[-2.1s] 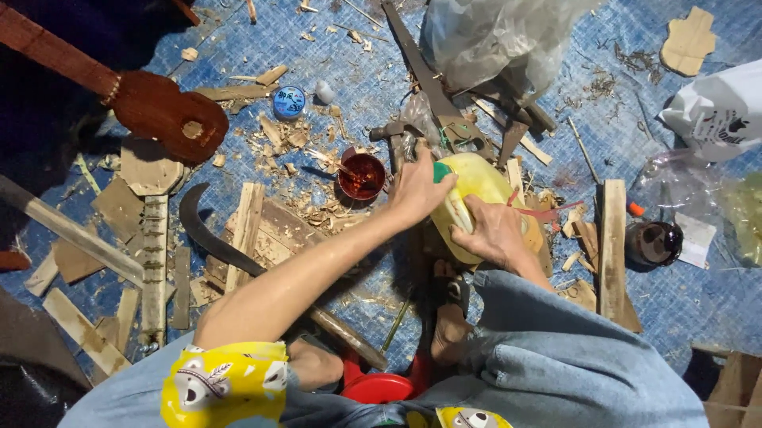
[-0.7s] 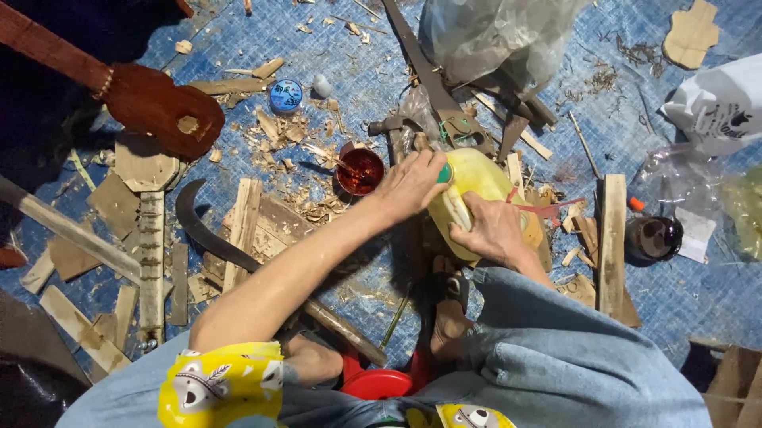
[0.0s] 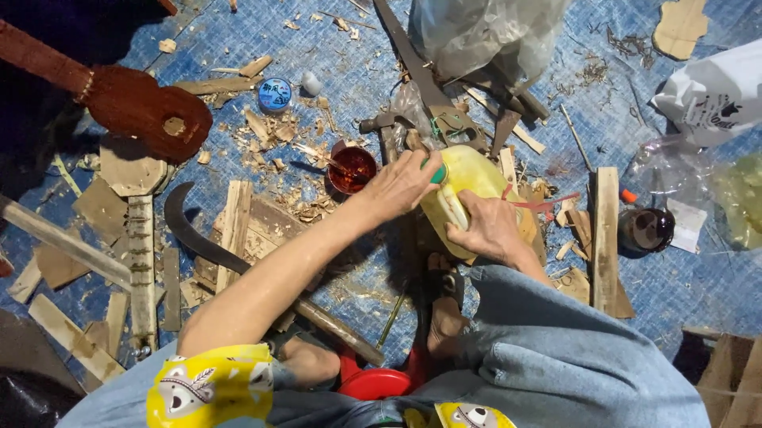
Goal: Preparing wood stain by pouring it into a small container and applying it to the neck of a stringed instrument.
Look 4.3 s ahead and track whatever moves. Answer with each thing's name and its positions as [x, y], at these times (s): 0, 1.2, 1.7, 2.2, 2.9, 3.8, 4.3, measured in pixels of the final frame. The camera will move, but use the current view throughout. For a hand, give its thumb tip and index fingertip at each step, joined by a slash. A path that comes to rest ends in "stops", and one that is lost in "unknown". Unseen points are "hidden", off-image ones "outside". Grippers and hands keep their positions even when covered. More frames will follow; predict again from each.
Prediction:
yellow plastic jerrycan: [466, 196] [647, 103] [630, 97] [616, 92] [637, 97] stops
green screw cap: [435, 171] [728, 58] hidden hidden hidden hidden hidden
left hand: [437, 182]/[435, 155] [190, 272]/[193, 246] [213, 246]/[215, 222] [218, 252]/[218, 230] [201, 274]/[205, 249] [185, 300]/[183, 278] [186, 302]/[186, 280]
right hand: [448, 228]/[461, 209] [705, 97]/[701, 102] unknown

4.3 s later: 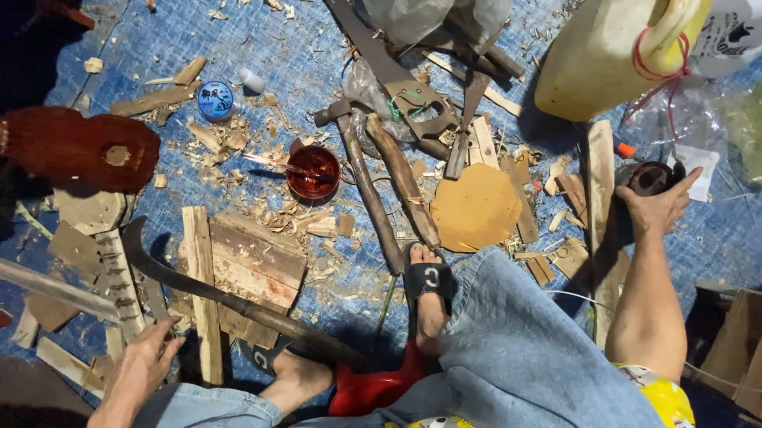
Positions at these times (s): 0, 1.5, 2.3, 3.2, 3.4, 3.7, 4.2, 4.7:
dark stain jar: [645, 182] [479, 192] [347, 224] [352, 218] stops
round jar lid: [650, 180] [485, 190] [344, 225] [349, 219] [352, 218] stops
left hand: [178, 344]/[174, 321] [285, 280]/[285, 260] [342, 254]/[329, 239] [360, 247]/[346, 233] [360, 246]/[346, 234] [343, 251]/[334, 241] [331, 269]/[324, 257] [336, 277]/[331, 265]
right hand: [619, 188]/[703, 170] [477, 217]/[500, 159] [362, 246]/[344, 198] [365, 244]/[349, 192] [367, 246]/[359, 190] [588, 176]/[587, 171] [680, 184]/[696, 182] [672, 190]/[681, 188]

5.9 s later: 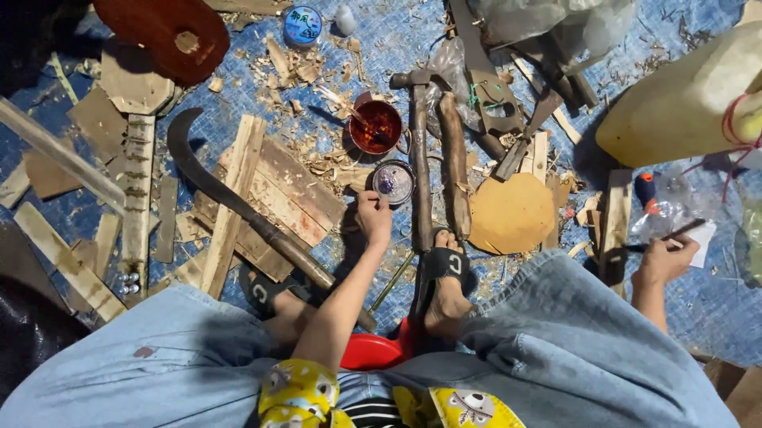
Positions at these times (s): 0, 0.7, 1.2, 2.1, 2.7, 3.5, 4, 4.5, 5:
round jar lid: [392, 183] [397, 188] [383, 218] stops
stained metal spoon: [669, 235] [584, 218] [470, 183] [458, 186] [452, 192] [435, 190] [417, 188] [410, 187] [411, 195]
small wooden-handled paintbrush: [348, 108] [348, 108] [348, 108] [348, 108] [348, 108] [362, 107] [353, 139] [349, 147] [351, 146]
left hand: [384, 201]/[375, 197] [386, 207]/[383, 205] [371, 227]/[368, 227] [356, 125]/[347, 123] [348, 120]/[349, 121] [355, 93]/[352, 96] [359, 139]/[360, 140] [355, 147]/[354, 144] [358, 147]/[357, 144]
right hand: [662, 242]/[677, 235] [601, 209]/[599, 210] [496, 190]/[494, 188] [488, 198]/[482, 199] [480, 198]/[479, 201] [459, 200]/[454, 200] [437, 202]/[429, 195] stops

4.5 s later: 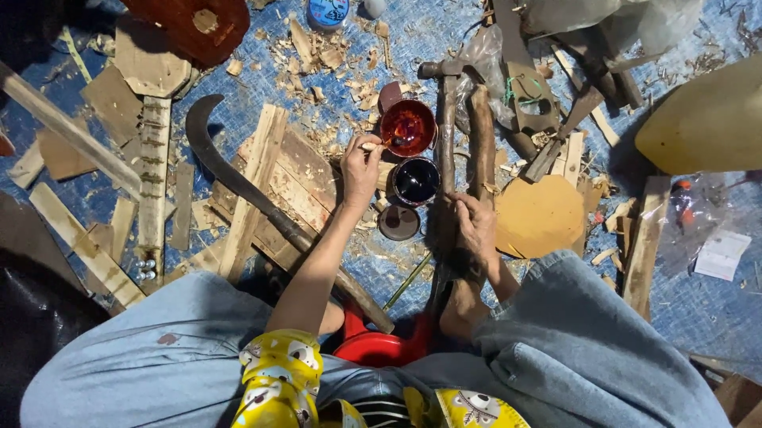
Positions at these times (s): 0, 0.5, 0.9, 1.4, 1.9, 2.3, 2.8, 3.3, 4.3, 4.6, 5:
stained metal spoon: [438, 191] [436, 198] [440, 186] [432, 201] [439, 194] [437, 193] [432, 138] stops
left hand: [382, 145]/[381, 143] [384, 145]/[384, 142] [381, 147]/[382, 142] [380, 147]/[381, 142] [371, 146]/[373, 141] [371, 148]/[373, 143] [380, 146]/[378, 142] [380, 145]/[378, 140] [379, 144]/[376, 137] [379, 143]/[377, 137] [401, 149]/[400, 142]
right hand: [460, 203]/[450, 197] [460, 201]/[451, 197] [460, 198]/[451, 190] [455, 203]/[444, 199] [468, 198]/[458, 193] [468, 197]/[459, 191] [466, 151]/[457, 144] [442, 146]/[434, 139] [448, 145]/[438, 140] stops

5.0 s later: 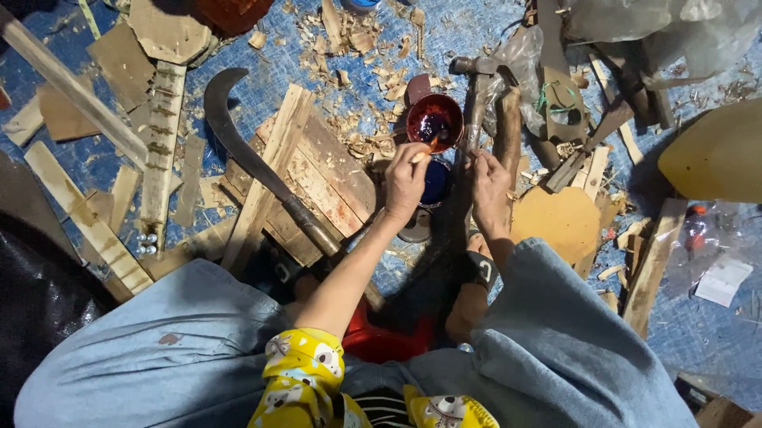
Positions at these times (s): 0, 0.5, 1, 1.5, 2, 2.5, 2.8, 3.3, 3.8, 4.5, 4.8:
round jar lid: [416, 227] [416, 227] [416, 227] [416, 227] [410, 224] [417, 234] [429, 228] [448, 214] [441, 198] [434, 187] [431, 185]
small wooden-handled paintbrush: [426, 151] [431, 158] [395, 134] [405, 121] stops
left hand: [428, 155]/[429, 149] [433, 168]/[439, 161] [396, 136]/[389, 129] [402, 131]/[389, 121] [403, 139]/[398, 133] [416, 158]/[410, 150] [421, 172]/[418, 163] [424, 221]/[426, 224] [406, 259]/[409, 250] [423, 255]/[417, 236] [423, 256]/[417, 238]
right hand: [482, 158]/[472, 153] [485, 157]/[476, 150] [475, 159]/[476, 148] [462, 198]/[473, 199] [410, 241]/[422, 228] [409, 246]/[425, 226] [425, 251]/[445, 227] [431, 237]/[467, 203] [431, 222]/[460, 186] [426, 212]/[453, 168] [427, 214]/[449, 164]

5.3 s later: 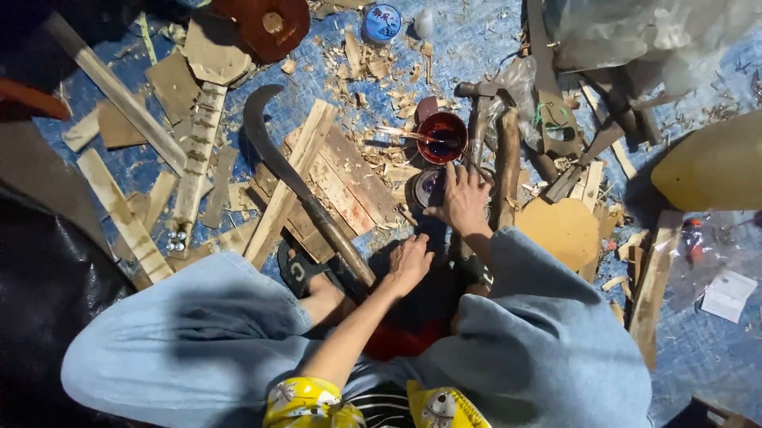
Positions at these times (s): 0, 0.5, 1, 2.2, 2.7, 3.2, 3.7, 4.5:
dark stain jar: [430, 190] [441, 201] [670, 259] hidden hidden hidden [671, 381] [671, 381]
round jar lid: [432, 189] [436, 199] [669, 257] hidden hidden hidden [685, 381] [685, 381]
curved billhook knife: [308, 200] [308, 200] [308, 200] [308, 200] [308, 200] [308, 200] [297, 202] [329, 192]
long pale wooden strip: [289, 183] [289, 183] [289, 183] [289, 183] [289, 183] [289, 183] [268, 194] [258, 192]
left hand: [430, 255]/[424, 239] [432, 256]/[427, 239] [439, 263]/[432, 248] [435, 271]/[439, 251] [413, 257]/[410, 242] [303, 224]/[297, 238] [223, 267]/[238, 253] [198, 250]/[208, 231]
right hand: [426, 215]/[450, 164] [434, 227]/[449, 171] [624, 250]/[705, 260] unknown

